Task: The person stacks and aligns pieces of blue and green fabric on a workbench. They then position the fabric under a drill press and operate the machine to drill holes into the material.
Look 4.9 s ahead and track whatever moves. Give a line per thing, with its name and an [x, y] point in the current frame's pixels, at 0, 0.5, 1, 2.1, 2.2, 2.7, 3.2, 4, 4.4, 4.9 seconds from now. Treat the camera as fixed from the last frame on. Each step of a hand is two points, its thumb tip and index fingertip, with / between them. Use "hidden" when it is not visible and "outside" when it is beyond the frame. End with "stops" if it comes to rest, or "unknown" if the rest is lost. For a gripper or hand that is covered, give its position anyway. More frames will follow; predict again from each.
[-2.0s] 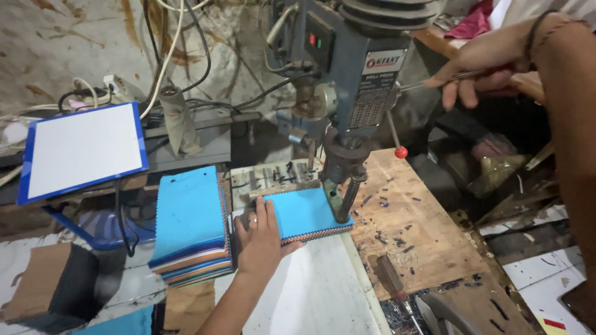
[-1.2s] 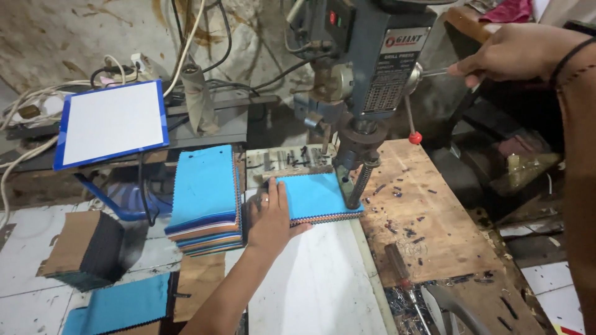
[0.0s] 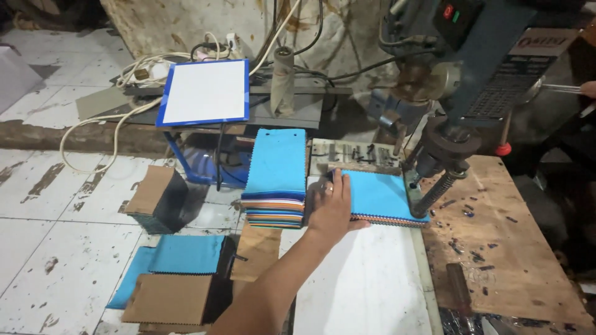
drill press feed handle with red knobs: hidden hidden [568, 91] [562, 95] [561, 96] [562, 97] [561, 98] [560, 100] stops

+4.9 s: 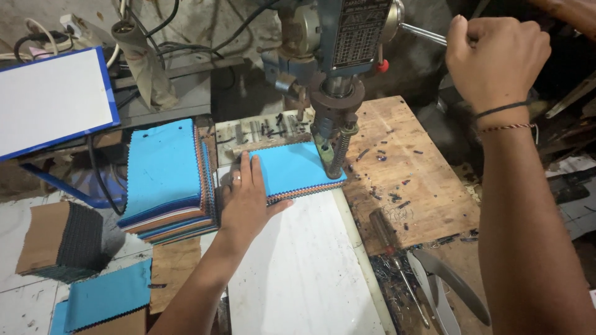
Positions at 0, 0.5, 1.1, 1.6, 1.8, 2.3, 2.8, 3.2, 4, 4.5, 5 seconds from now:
drill press feed handle with red knobs: [423, 33] [426, 38] [429, 45] [429, 48] [428, 48] [428, 50] [429, 51] [428, 52] [425, 55] [423, 58] [420, 56]
right hand: [464, 19]/[480, 63] [450, 19]/[461, 70] [433, 58]/[446, 78] [436, 60]/[462, 88] [437, 61]/[462, 87] [439, 64]/[460, 89] [438, 65]/[461, 88] [436, 64]/[459, 88] [426, 64]/[447, 94] [422, 66]/[451, 98] [423, 73]/[446, 101]

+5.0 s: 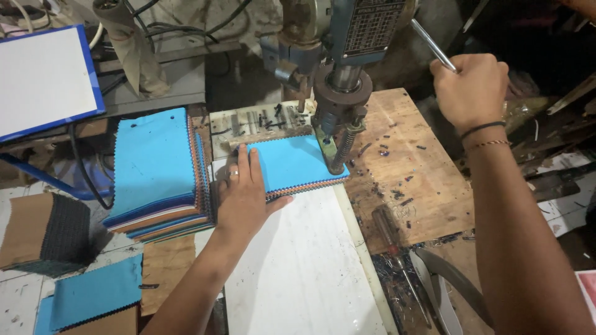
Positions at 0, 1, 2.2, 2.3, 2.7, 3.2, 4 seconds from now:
drill press feed handle with red knobs: [433, 45] [432, 48] [427, 51] [426, 51] stops
right hand: [435, 63]/[460, 94] [436, 64]/[452, 95] [429, 65]/[445, 93] [429, 66]/[444, 94] [429, 68]/[441, 93] [426, 73]/[420, 88] [425, 75]/[419, 89]

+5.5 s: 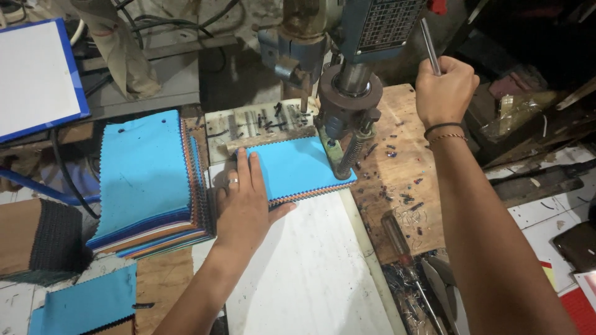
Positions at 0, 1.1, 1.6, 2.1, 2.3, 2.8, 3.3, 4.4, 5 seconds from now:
drill press feed handle with red knobs: [429, 46] [422, 48] [420, 46] [420, 46] [419, 46] [420, 44] [419, 42] [420, 30] [441, 31]
right hand: [432, 64]/[438, 90] [424, 70]/[419, 83] [417, 64]/[416, 86] [414, 59]/[413, 82] [414, 59]/[411, 82] [415, 58]/[411, 81] [414, 53]/[424, 79] [407, 47]/[411, 72] [460, 58]/[466, 71]

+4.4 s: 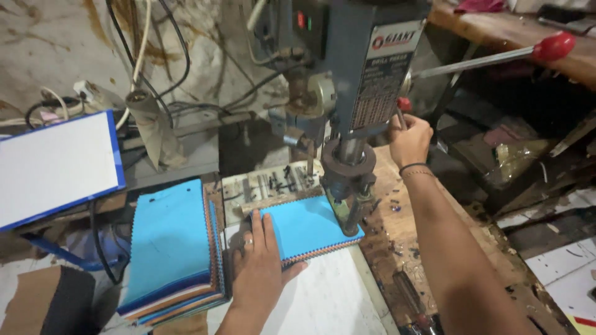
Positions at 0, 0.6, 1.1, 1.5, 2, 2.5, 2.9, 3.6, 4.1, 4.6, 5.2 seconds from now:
clipped stack of blue and green fabric swatches: [305, 229] [307, 227] [303, 226] [302, 240] [304, 232] [302, 223] [301, 225] [303, 226] [302, 226] [311, 245] outside
drill press feed handle with red knobs: [404, 104] [420, 107] [411, 67] [414, 83] stops
left hand: [307, 268]/[265, 215] [305, 265]/[264, 215] [305, 265]/[264, 216] [311, 274]/[269, 226] [265, 243]/[251, 254] [270, 230]/[253, 241] [272, 228]/[244, 240] [279, 234]/[254, 244] [266, 236]/[245, 245] [281, 265]/[266, 273] outside
right hand: [395, 118]/[402, 137] [439, 128]/[448, 136] [446, 54]/[439, 44] [435, 136]/[425, 115] [361, 223]/[362, 221] [349, 225]/[353, 215] [350, 227]/[354, 215] [352, 227]/[356, 214] [349, 227]/[353, 214] [360, 242]/[362, 231] outside/[376, 308]

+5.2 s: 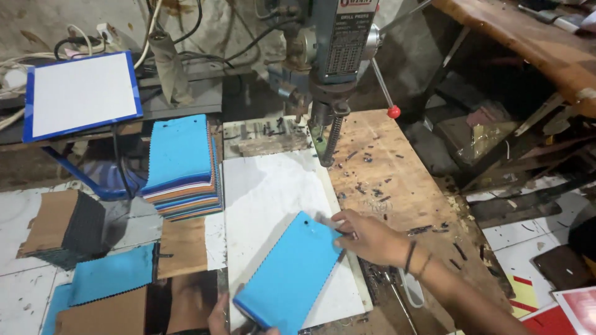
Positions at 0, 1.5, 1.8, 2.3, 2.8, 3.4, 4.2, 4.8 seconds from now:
clipped stack of blue and green fabric swatches: [290, 274] [294, 282] [294, 282] [296, 282] [296, 285] [295, 283] [308, 263] [282, 244]
screwdriver with brown handle: [391, 284] [350, 215] [342, 219] [365, 219] [380, 274] stops
left hand: [244, 299]/[234, 290] [316, 232]/[303, 227] [315, 230]/[310, 235] [315, 231]/[312, 235] [317, 239]/[310, 228] [312, 240]/[302, 219] [286, 282]/[270, 262] [270, 294]/[280, 283]
right hand: [336, 240]/[334, 220] [358, 225]/[369, 184] [341, 234]/[345, 199] [360, 223]/[369, 187] [341, 226]/[334, 208] [310, 240]/[316, 235] [331, 219]/[324, 216] [329, 225]/[324, 213]

